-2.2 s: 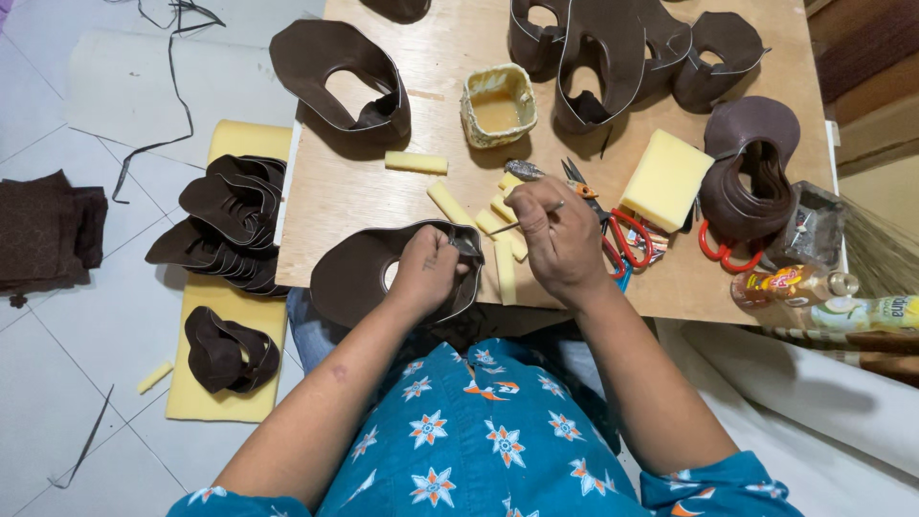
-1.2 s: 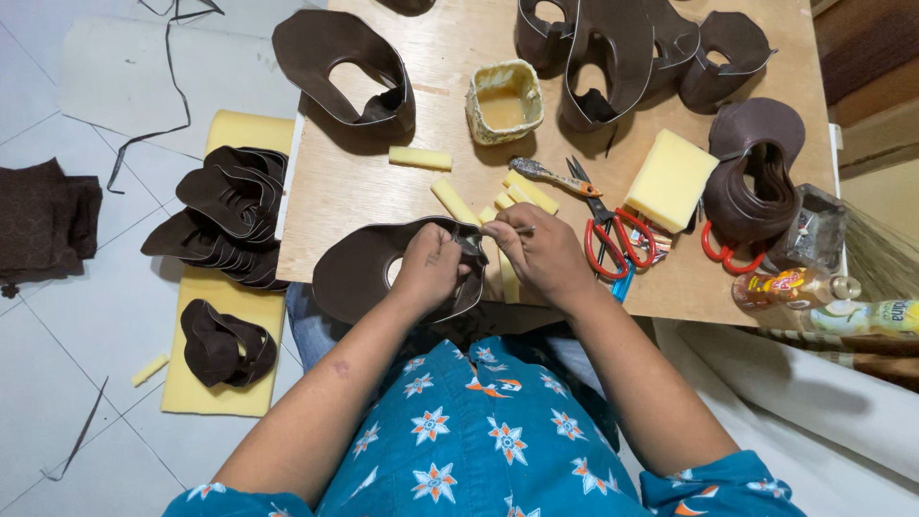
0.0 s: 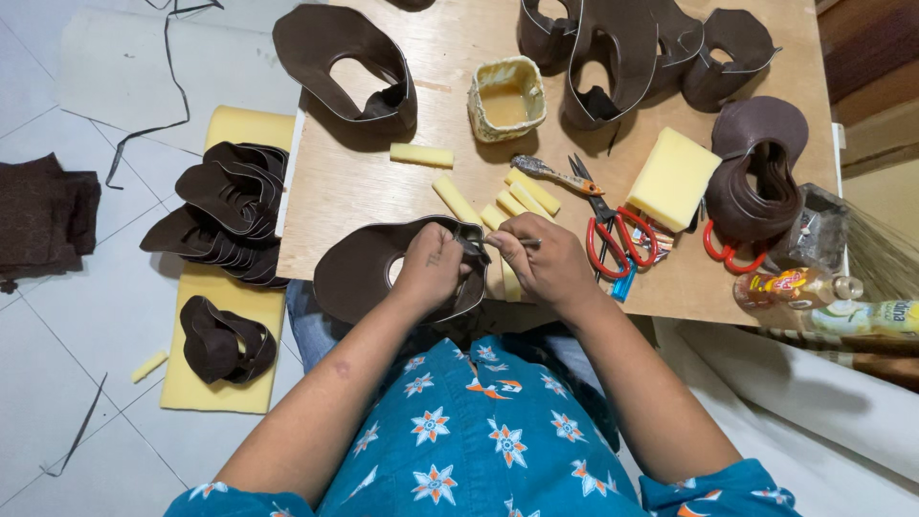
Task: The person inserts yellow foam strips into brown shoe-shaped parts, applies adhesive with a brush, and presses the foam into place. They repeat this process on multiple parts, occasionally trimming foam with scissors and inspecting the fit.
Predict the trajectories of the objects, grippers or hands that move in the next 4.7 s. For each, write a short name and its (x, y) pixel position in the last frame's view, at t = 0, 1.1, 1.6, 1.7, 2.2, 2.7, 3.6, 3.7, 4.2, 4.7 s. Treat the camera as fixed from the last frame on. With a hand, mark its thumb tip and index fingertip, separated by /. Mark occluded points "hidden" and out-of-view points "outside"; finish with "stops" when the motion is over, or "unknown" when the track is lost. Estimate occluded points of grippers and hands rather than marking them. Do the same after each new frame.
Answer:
brown leather shoe upper: (381, 271) (381, 271) (381, 270) (381, 269) (386, 275) (453, 240) (490, 341) (487, 346) (470, 340) (506, 161)
thin metal glue applicator: (511, 241) (523, 252) (519, 245) (517, 244) (527, 235) (542, 202) (540, 194) (540, 194) (540, 194) hidden
left hand: (457, 241)/(452, 251) (459, 239)/(454, 247) (457, 239)/(455, 248) (457, 238)/(456, 245) (465, 219)/(468, 220) (423, 190)/(422, 177) (469, 280)/(471, 266) (465, 284)/(466, 270) (470, 237)/(462, 237) (477, 219)/(465, 179)
right hand: (493, 240)/(501, 236) (517, 243)/(519, 246) (507, 240)/(510, 241) (506, 239)/(509, 240) (521, 229)/(517, 235) (521, 245)/(535, 203) (500, 283)/(484, 257) (497, 293)/(487, 267) (487, 267)/(493, 261) (486, 188)/(485, 174)

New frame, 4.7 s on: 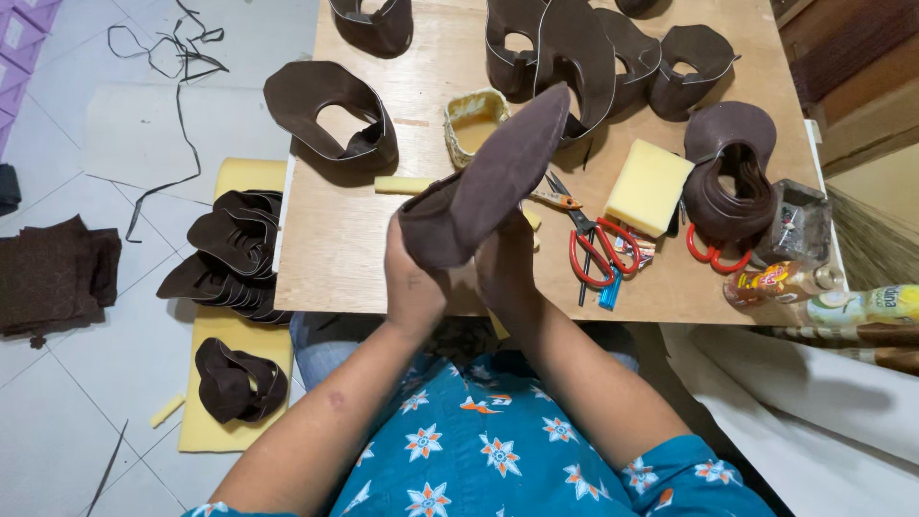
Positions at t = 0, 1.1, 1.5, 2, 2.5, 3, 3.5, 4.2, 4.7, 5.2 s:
brown leather shoe upper: (481, 184) (478, 191) (472, 198) (467, 234) (472, 205) (472, 209) (466, 217) (462, 204) (481, 199) (469, 197)
left hand: (457, 240)/(441, 204) (433, 224)/(425, 219) (420, 220)/(413, 217) (432, 262)/(428, 233) (434, 240)/(434, 233) (421, 233)/(423, 222) (415, 236)/(414, 219) (427, 236)/(444, 234) (449, 269)/(445, 249) (442, 244)/(452, 247)
right hand: (467, 211)/(466, 198) (458, 231)/(452, 218) (478, 222)/(457, 220) (462, 247)/(458, 244) (466, 233)/(466, 216) (481, 221)/(468, 217) (487, 221)/(476, 222) (464, 229)/(461, 217) (478, 226)/(474, 224) (467, 228)/(469, 219)

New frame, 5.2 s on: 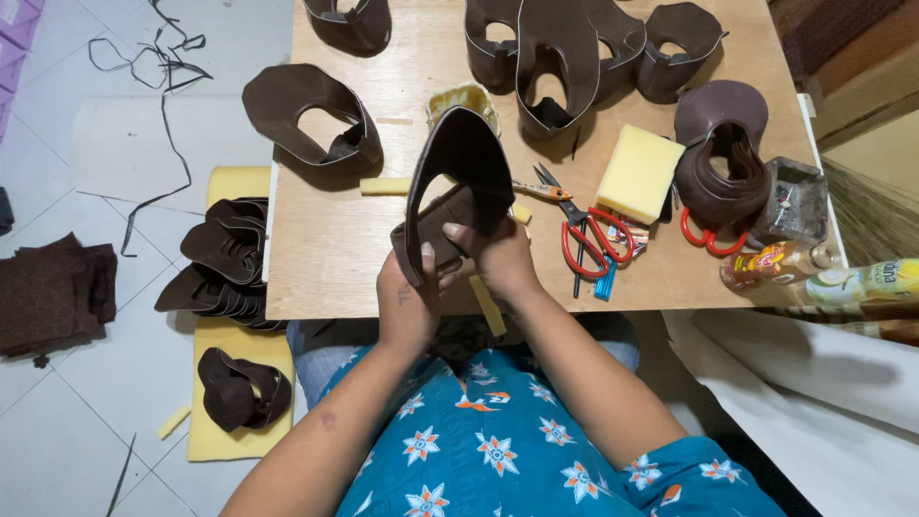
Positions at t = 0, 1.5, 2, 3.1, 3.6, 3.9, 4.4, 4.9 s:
brown leather shoe upper: (457, 194) (462, 204) (469, 204) (472, 203) (468, 203) (444, 203) (460, 206) (443, 180)
left hand: (432, 244)/(443, 246) (427, 240)/(420, 218) (431, 236)/(424, 220) (431, 234)/(420, 225) (421, 233)/(417, 220) (434, 234)/(426, 217) (415, 233)/(426, 238) (440, 272)/(437, 240)
right hand: (457, 226)/(459, 216) (451, 237)/(447, 217) (449, 238)/(444, 217) (464, 232)/(460, 223) (465, 233)/(464, 228) (451, 233)/(449, 221) (462, 227)/(453, 226) (473, 206)/(470, 198)

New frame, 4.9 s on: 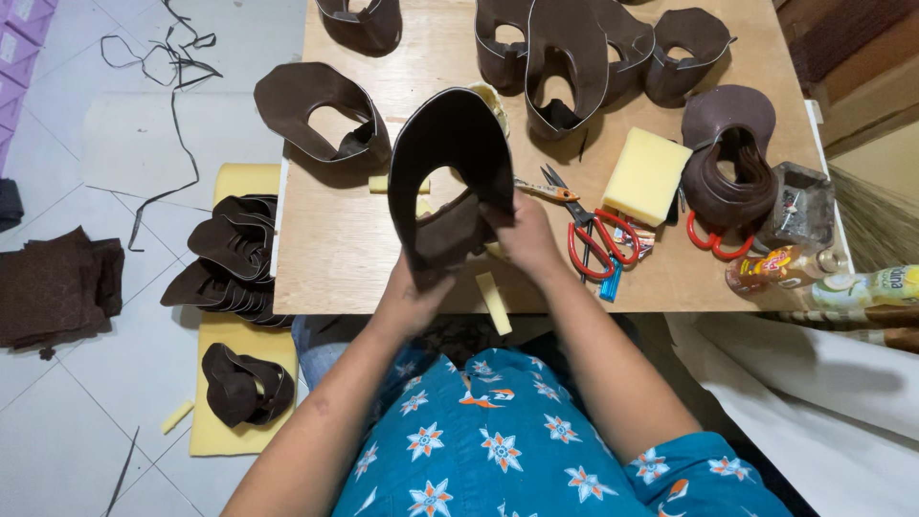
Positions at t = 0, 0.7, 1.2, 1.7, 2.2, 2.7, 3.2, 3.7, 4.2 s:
brown leather shoe upper: (451, 180) (437, 346) (449, 346) (446, 342) (442, 340) (437, 345) (437, 348) (438, 350) (455, 277)
left hand: (446, 270)/(444, 239) (429, 267)/(436, 251) (433, 267)/(435, 265) (436, 268)/(435, 260) (436, 266)/(432, 255) (439, 269)/(435, 255) (435, 272)/(437, 253) (450, 278)/(445, 269) (448, 230)/(433, 220)
right hand: (479, 206)/(477, 197) (470, 296)/(468, 258) (469, 283)/(456, 264) (453, 285)/(458, 274) (455, 285)/(450, 274) (449, 277)/(457, 255) (460, 272)/(461, 261) (465, 285)/(466, 274) (499, 217)/(498, 203)

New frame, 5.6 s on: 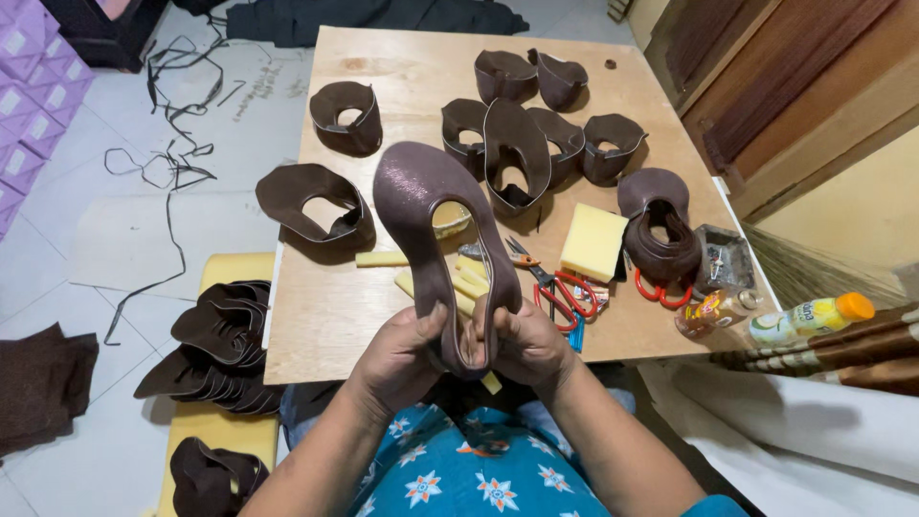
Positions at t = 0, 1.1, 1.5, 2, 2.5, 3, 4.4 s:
brown leather shoe upper: (445, 244) (349, 314) (366, 299) (355, 287) (405, 285) (390, 300) (143, 450)
left hand: (438, 304)/(474, 313) (433, 326)/(436, 288) (367, 292)/(398, 282) (367, 284)/(367, 257) (378, 323)/(391, 284) (400, 312)/(413, 306) (177, 503)/(178, 507)
right hand: (507, 313)/(485, 332) (445, 303)/(448, 304) (576, 276)/(567, 277) (543, 264)/(545, 255) (477, 303)/(442, 298) (462, 331)/(437, 319) (435, 332)/(433, 320)

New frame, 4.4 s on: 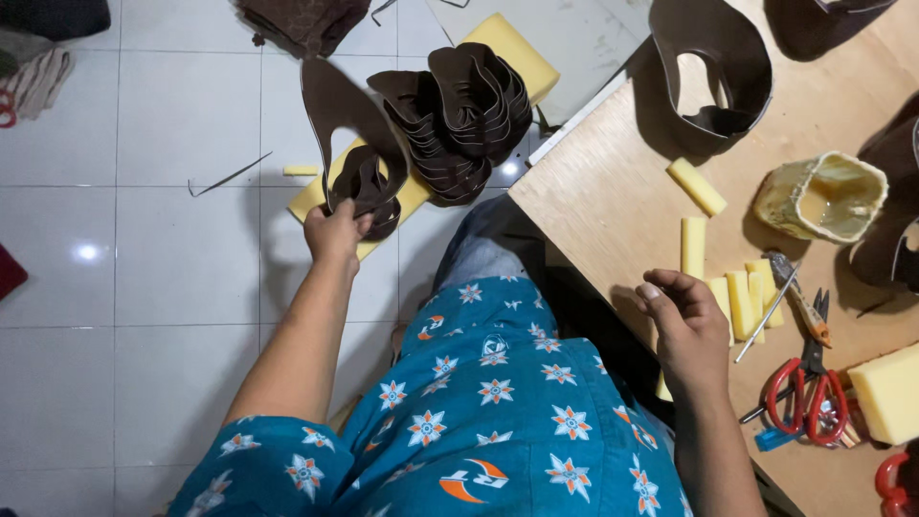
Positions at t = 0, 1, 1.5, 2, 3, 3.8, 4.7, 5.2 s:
brown leather shoe upper: (352, 132) (358, 198) stops
brown leather shoe upper: outside outside outside outside outside outside (764, 177) (752, 210)
red-handled scissors: (810, 376) (810, 376) (810, 376) (810, 376) (810, 376) (810, 376) (777, 357) (791, 384)
left hand: (350, 196)/(346, 197) (382, 254)/(388, 271) (594, 187)/(568, 196) (662, 196)/(635, 200) (621, 213)/(605, 210) (658, 225)/(644, 198) (678, 216)/(683, 173) (678, 200)/(696, 169)
right hand: (649, 291)/(653, 277) (653, 294)/(651, 285) (819, 392)/(806, 340) unknown

